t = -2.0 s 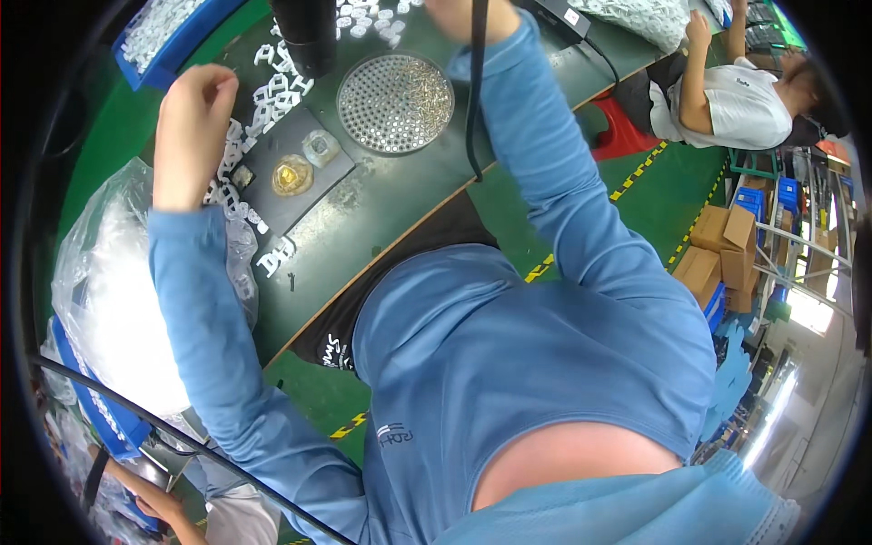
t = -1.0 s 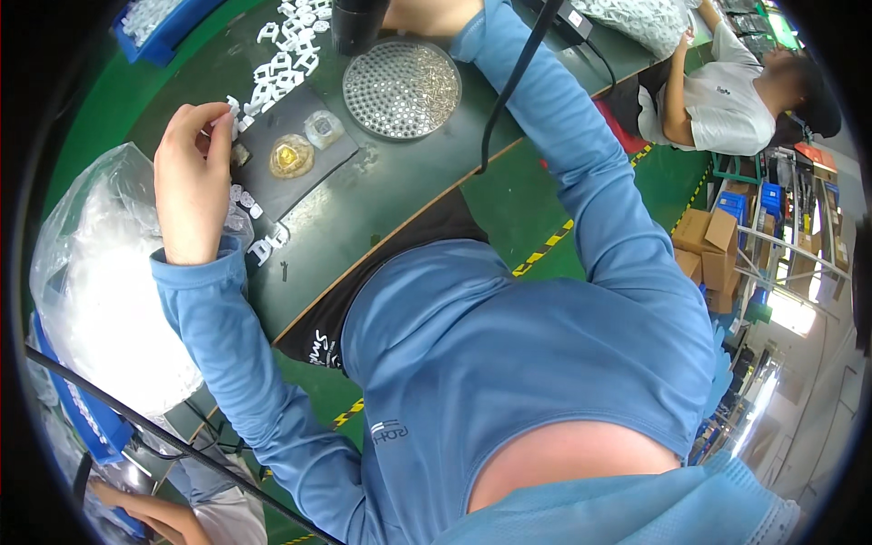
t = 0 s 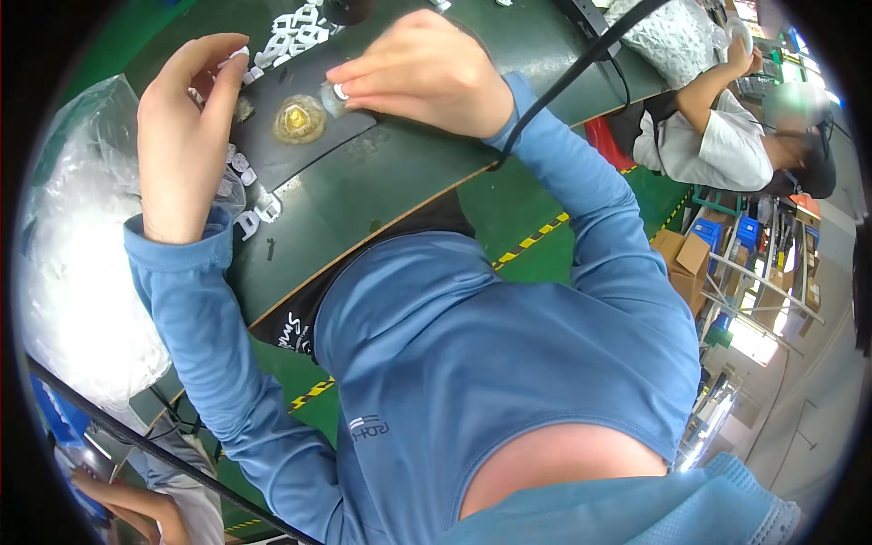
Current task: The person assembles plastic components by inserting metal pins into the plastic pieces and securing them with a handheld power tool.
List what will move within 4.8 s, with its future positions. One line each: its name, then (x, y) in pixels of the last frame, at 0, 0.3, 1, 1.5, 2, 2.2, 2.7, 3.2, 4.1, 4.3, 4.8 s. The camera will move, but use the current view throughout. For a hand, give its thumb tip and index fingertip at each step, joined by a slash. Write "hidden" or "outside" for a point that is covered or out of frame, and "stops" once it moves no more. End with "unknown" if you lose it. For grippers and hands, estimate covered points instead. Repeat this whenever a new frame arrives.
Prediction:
black electric screwdriver: (349, 10) (349, 10) (349, 10) (349, 10) (349, 10) (349, 10) (376, 7) (409, 6) (422, 34) (408, 43) (412, 43)
white U-shaped plastic clip: (237, 56) (241, 51) (342, 66) (339, 61) (346, 85) stops
small white plastic insert: (339, 91) (335, 93) (350, 67) (341, 70) (342, 91) stops
left hand: (238, 58)/(240, 42) (242, 52)/(245, 29) (329, 73)/(317, 7) (336, 84)/(333, 53) (245, 52)/(260, 31) (251, 48)/(267, 28) (351, 99)/(335, 62) (347, 103)/(335, 76) stops
right hand: (358, 103)/(353, 89) (353, 107)/(345, 92) (340, 92)/(321, 39) (336, 100)/(306, 40) (371, 89)/(354, 56) (349, 109)/(335, 73) (420, 0)/outside unknown

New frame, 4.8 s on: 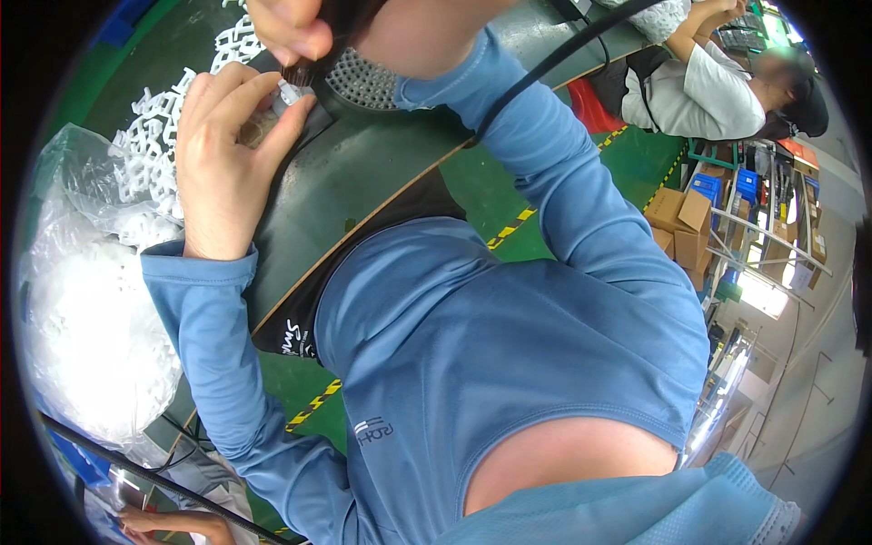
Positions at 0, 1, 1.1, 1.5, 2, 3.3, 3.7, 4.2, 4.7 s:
black electric screwdriver: (331, 37) (339, 28) (348, 25) (331, 41) (326, 55) (297, 57) (313, 63) (358, 22) (351, 22)

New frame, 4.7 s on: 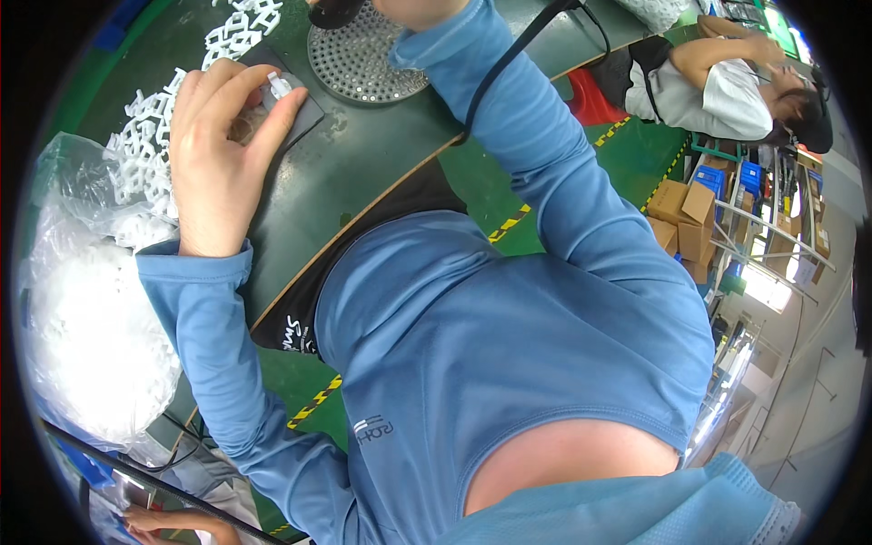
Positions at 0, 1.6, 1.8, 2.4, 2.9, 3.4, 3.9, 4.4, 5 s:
black electric screwdriver: (337, 11) (252, 83) (260, 84) (273, 84) (277, 85) (275, 78) (311, 18) outside hidden
white U-shaped plastic clip: (279, 86) (292, 81) (290, 86) (289, 94) (284, 90) (278, 85) (272, 79) outside hidden
small white plastic insert: (282, 90) hidden hidden hidden hidden hidden (274, 83) outside hidden
left hand: (293, 98)/(272, 76) (296, 83)/(258, 69) (294, 86)/(256, 81) (296, 90)/(264, 84) (301, 94)/(266, 95) (300, 92)/(266, 91) (281, 89)/(264, 70) unknown

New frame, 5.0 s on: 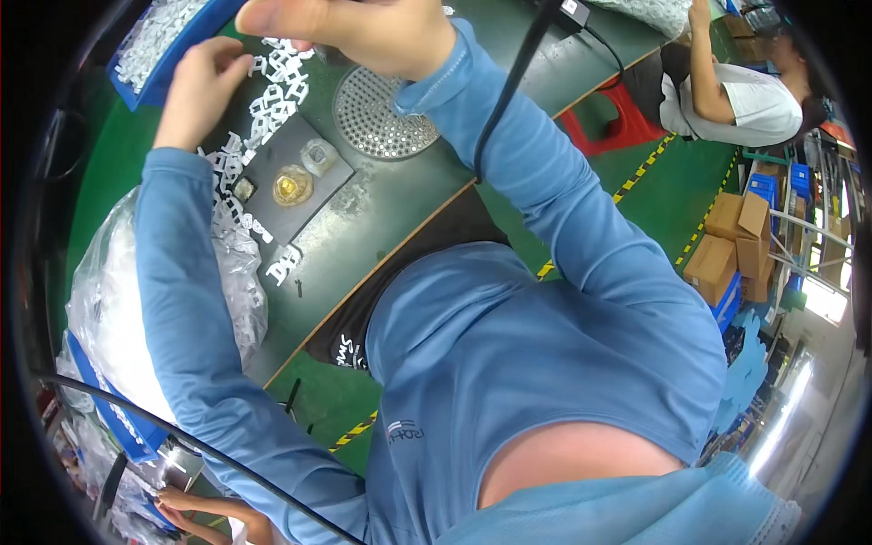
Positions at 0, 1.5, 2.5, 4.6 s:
small white plastic insert: hidden (353, 144) (314, 158) (317, 141)
left hand: (239, 52)/(232, 40) (239, 141)/(220, 121) (245, 104)/(239, 94) (325, 146)/(304, 130)
right hand: (235, 26)/outside (358, 144)/(344, 133) (333, 171)/(320, 163) unknown

